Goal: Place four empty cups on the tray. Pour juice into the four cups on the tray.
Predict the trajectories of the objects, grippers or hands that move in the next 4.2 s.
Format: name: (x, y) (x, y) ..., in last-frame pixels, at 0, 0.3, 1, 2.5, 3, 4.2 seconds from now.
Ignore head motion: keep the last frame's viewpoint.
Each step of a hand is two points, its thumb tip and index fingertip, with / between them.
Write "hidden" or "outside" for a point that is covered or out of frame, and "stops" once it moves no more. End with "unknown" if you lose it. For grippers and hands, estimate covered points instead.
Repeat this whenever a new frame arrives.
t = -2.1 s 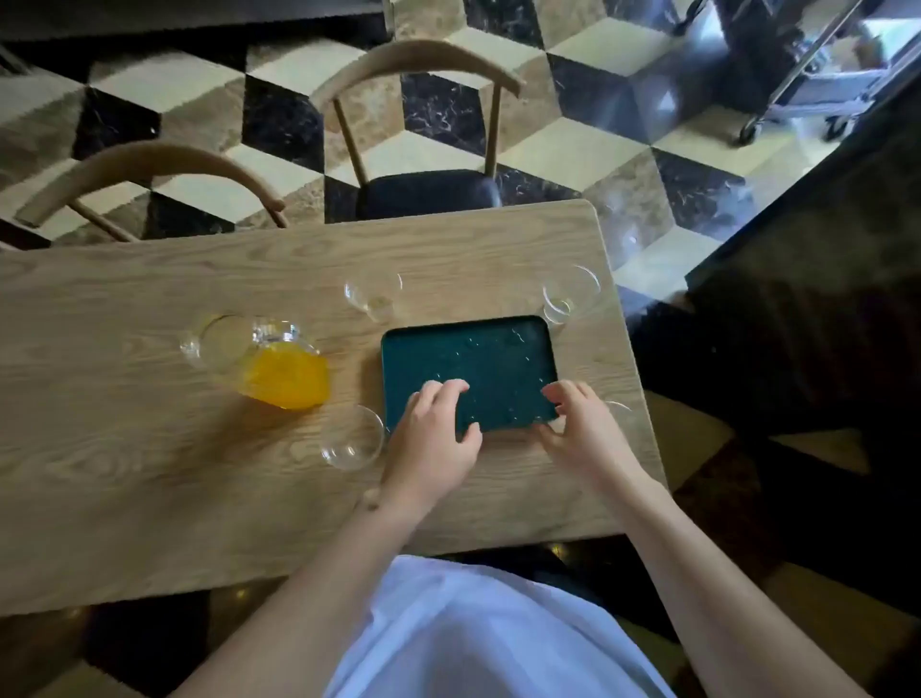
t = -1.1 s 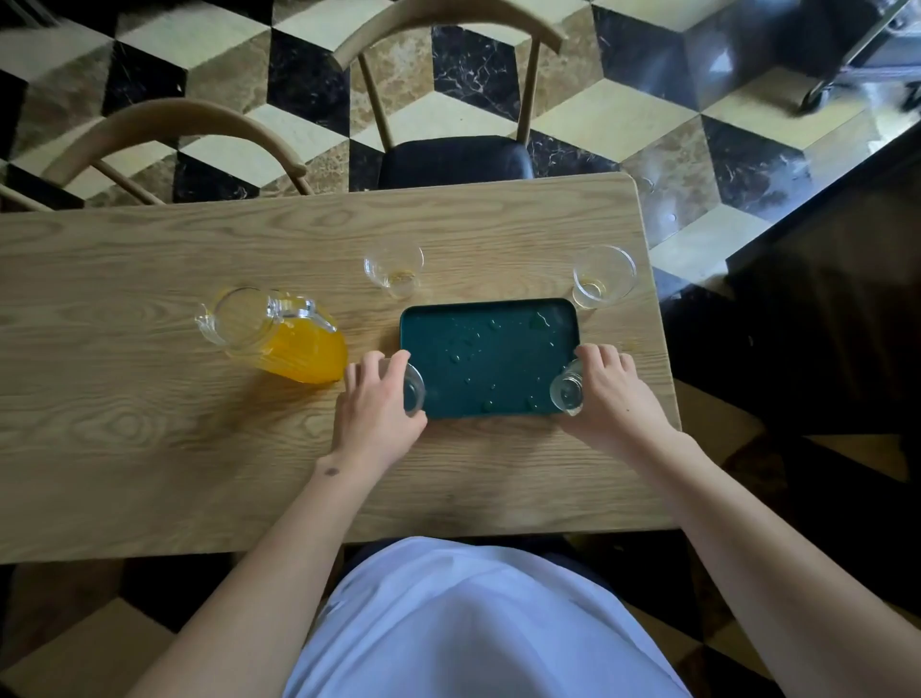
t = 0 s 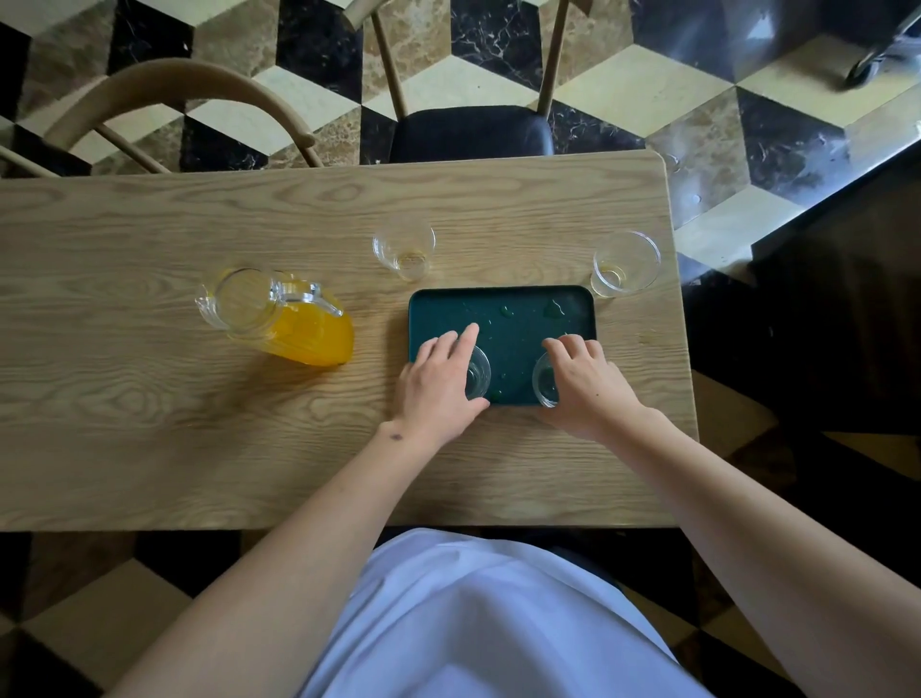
clear plastic cup: (406, 250) (406, 250) (406, 250) (471, 297) (462, 299) (462, 299)
clear plastic cup: (623, 265) (623, 265) (623, 265) (556, 298) stops
left hand: (487, 398)/(467, 320) (498, 402)/(464, 323) (435, 281)/(393, 207) (486, 329)/(447, 281) (492, 311)/(420, 249) (264, 356)/(228, 325)
right hand: (543, 409)/(549, 345) (523, 411)/(546, 332) (591, 286)/(645, 222) (542, 330)/(560, 268) (532, 299)/(572, 238) (308, 328)/(306, 298)

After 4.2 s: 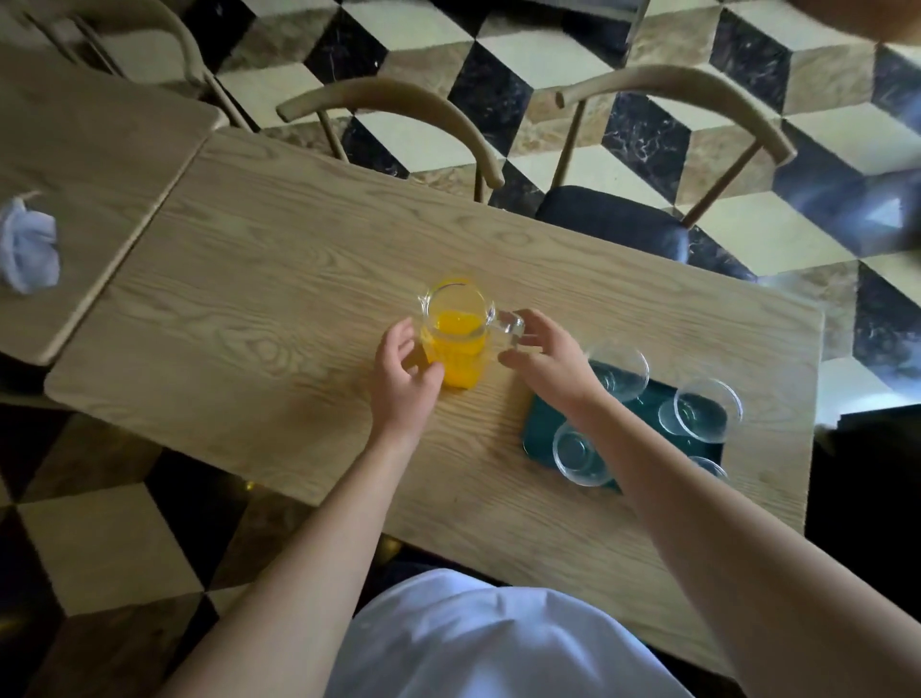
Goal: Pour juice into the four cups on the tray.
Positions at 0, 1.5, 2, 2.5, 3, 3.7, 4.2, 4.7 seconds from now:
glass pitcher of orange juice: (456, 335) (717, 402) (885, 616) (822, 654) (779, 650) (754, 638) (761, 642) (769, 638)
left hand: (440, 363)/(413, 324) (622, 342)/(669, 336) (805, 501)/(847, 526) (730, 522)/(763, 554) (692, 533)/(735, 563) (660, 540)/(712, 564) (663, 541)/(713, 568) (667, 535)/(721, 566)
right hand: (498, 356)/(498, 327) (826, 413)/(876, 466) outside (908, 621)/(910, 667) (837, 575)/(850, 663) (782, 534)/(808, 612) (779, 519)/(792, 585) (777, 510)/(807, 582)

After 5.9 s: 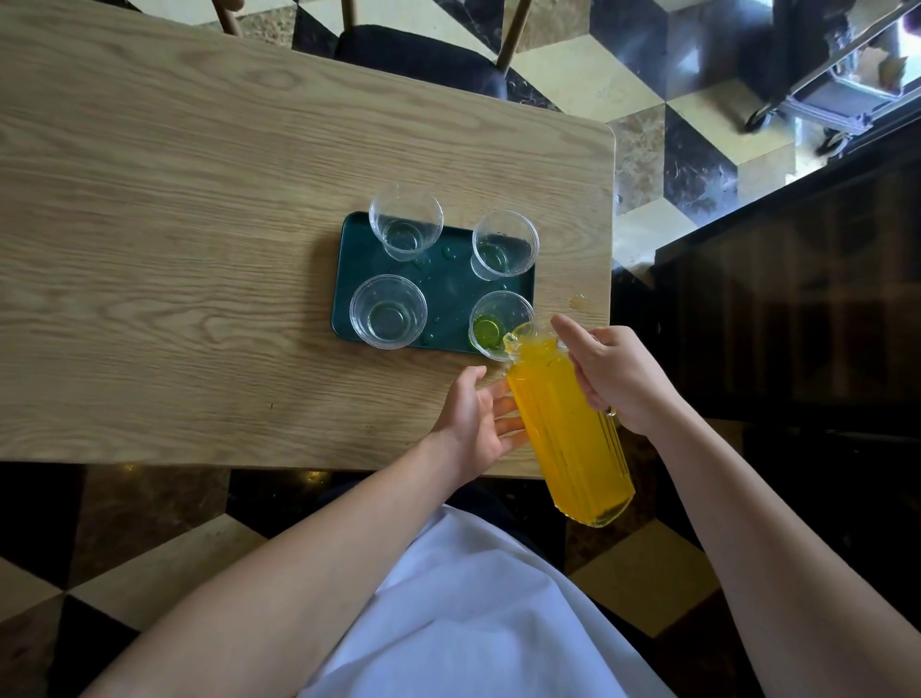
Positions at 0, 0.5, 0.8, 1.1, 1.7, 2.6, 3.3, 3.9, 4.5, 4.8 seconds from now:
left hand: (486, 370)/(532, 383) (483, 368)/(528, 377) (483, 369)/(528, 377) (479, 371)/(526, 377) (485, 385)/(528, 380) (485, 380)/(530, 375) (480, 375)/(529, 378) (483, 384)/(530, 385) (484, 380)/(529, 383) (486, 391)/(532, 386)
right hand: (554, 313)/(581, 365) (547, 310)/(574, 367) (546, 311)/(567, 368) (543, 308)/(566, 368) (539, 310)/(565, 370) (534, 307)/(558, 372) (534, 311)/(559, 371) stops

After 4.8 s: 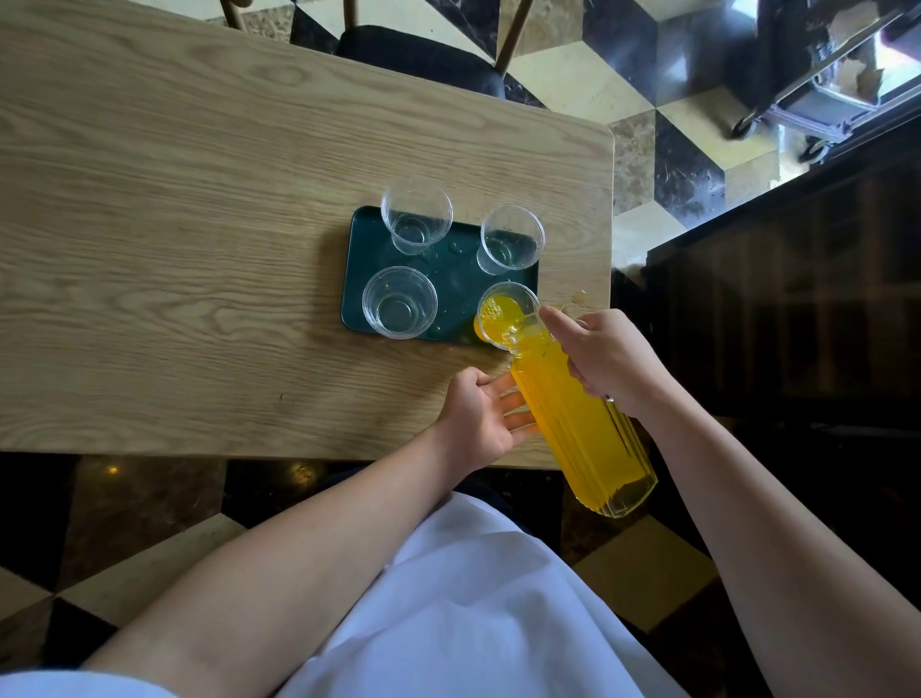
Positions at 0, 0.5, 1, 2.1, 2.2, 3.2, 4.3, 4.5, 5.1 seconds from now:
glass pitcher of orange juice: (580, 417) (579, 421) (572, 411) (612, 301) (612, 298) (611, 301) stops
left hand: (495, 381)/(540, 376) (497, 382)/(540, 375) (495, 370)/(534, 362) (525, 292)/(558, 287) (523, 287)/(564, 282) (528, 301)/(566, 295) (527, 305)/(560, 301) stops
right hand: (541, 302)/(574, 360) (540, 306)/(570, 363) (570, 299)/(591, 353) (593, 194)/(631, 236) (591, 193)/(629, 231) (579, 205)/(614, 230) (571, 203)/(607, 235) stops

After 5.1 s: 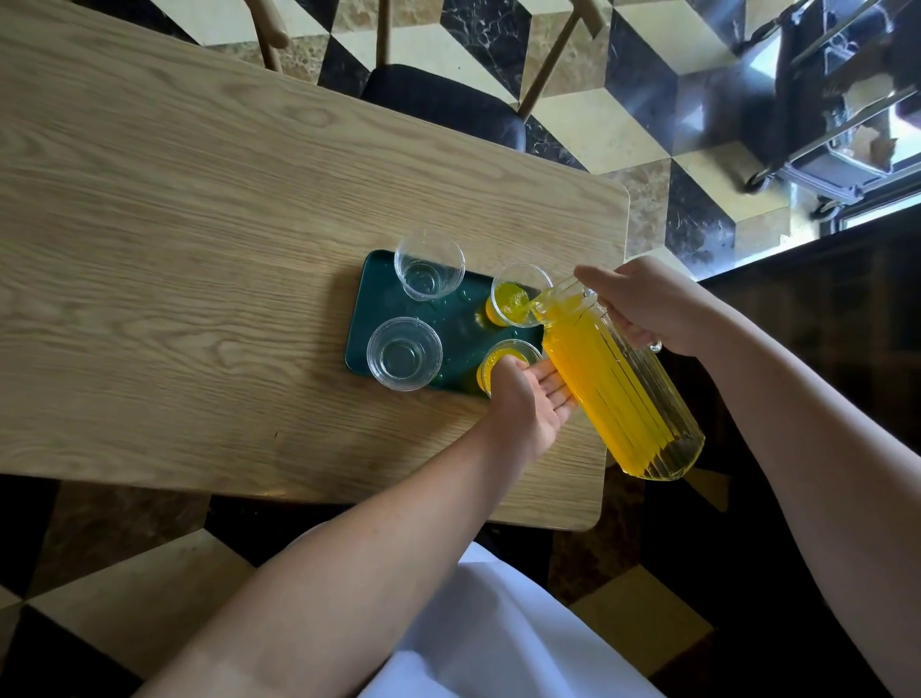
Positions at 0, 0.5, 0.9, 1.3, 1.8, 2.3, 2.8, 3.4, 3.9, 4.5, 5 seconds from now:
glass pitcher of orange juice: (619, 383) (617, 386) (615, 388) (614, 392) (615, 393) (611, 391) (602, 388) (559, 375) (522, 355) (517, 347) (516, 348)
left hand: (529, 367)/(563, 364) (528, 365)/(561, 364) (525, 369)/(557, 369) (524, 369)/(551, 371) (527, 370)/(550, 373) (522, 368)/(548, 373) (516, 362)/(546, 363) (479, 354)/(500, 355) (441, 342)/(467, 343) (435, 335)/(469, 335) (434, 338)/(470, 337)
right hand: (579, 272)/(611, 311) (576, 273)/(606, 308) (574, 274)/(607, 311) (570, 273)/(600, 315) (571, 275)/(599, 312) (568, 275)/(594, 312) (578, 274)/(606, 314) (540, 252)/(569, 291) (487, 236)/(517, 269) (474, 230)/(494, 263) (471, 234)/(494, 263)

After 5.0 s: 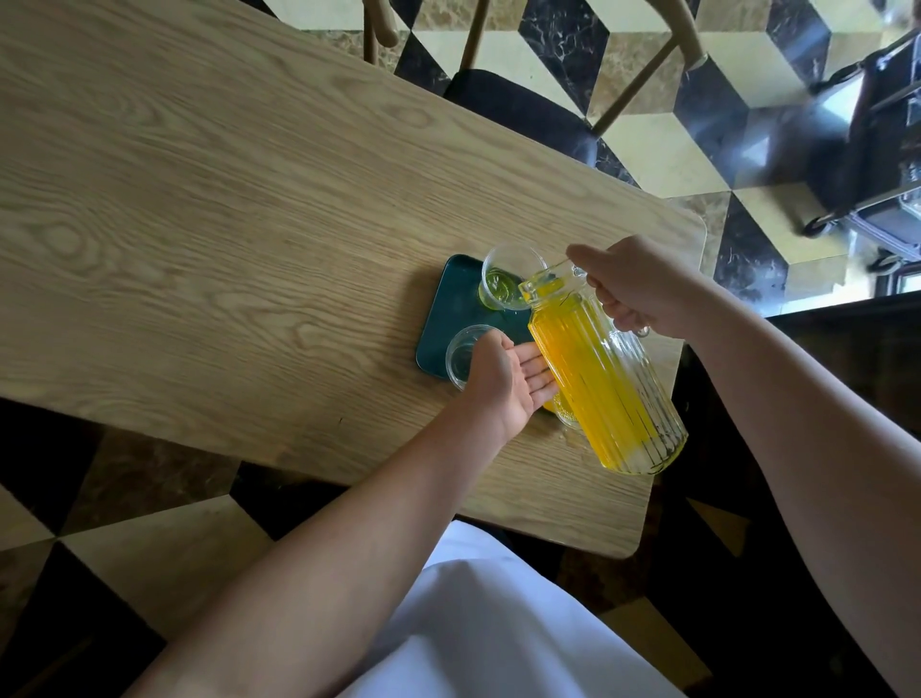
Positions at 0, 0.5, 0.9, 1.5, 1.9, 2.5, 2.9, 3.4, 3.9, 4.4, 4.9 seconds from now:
left hand: (517, 351)/(546, 352) (514, 350)/(544, 355) (514, 349)/(548, 352) (513, 349)/(547, 353) (514, 349)/(551, 351) (517, 348)/(553, 350) (519, 348)/(554, 352) (521, 349)/(558, 353) (516, 346)/(554, 350) (509, 347)/(547, 349) (510, 369)/(541, 368)
right hand: (573, 256)/(595, 287) (570, 254)/(593, 287) (566, 256)/(589, 287) (561, 254)/(585, 285) (562, 255)/(587, 283) (564, 253)/(588, 284) (565, 257)/(586, 286) (563, 256)/(585, 288) (556, 252)/(580, 283) (556, 252)/(579, 284) (564, 272)/(590, 308)

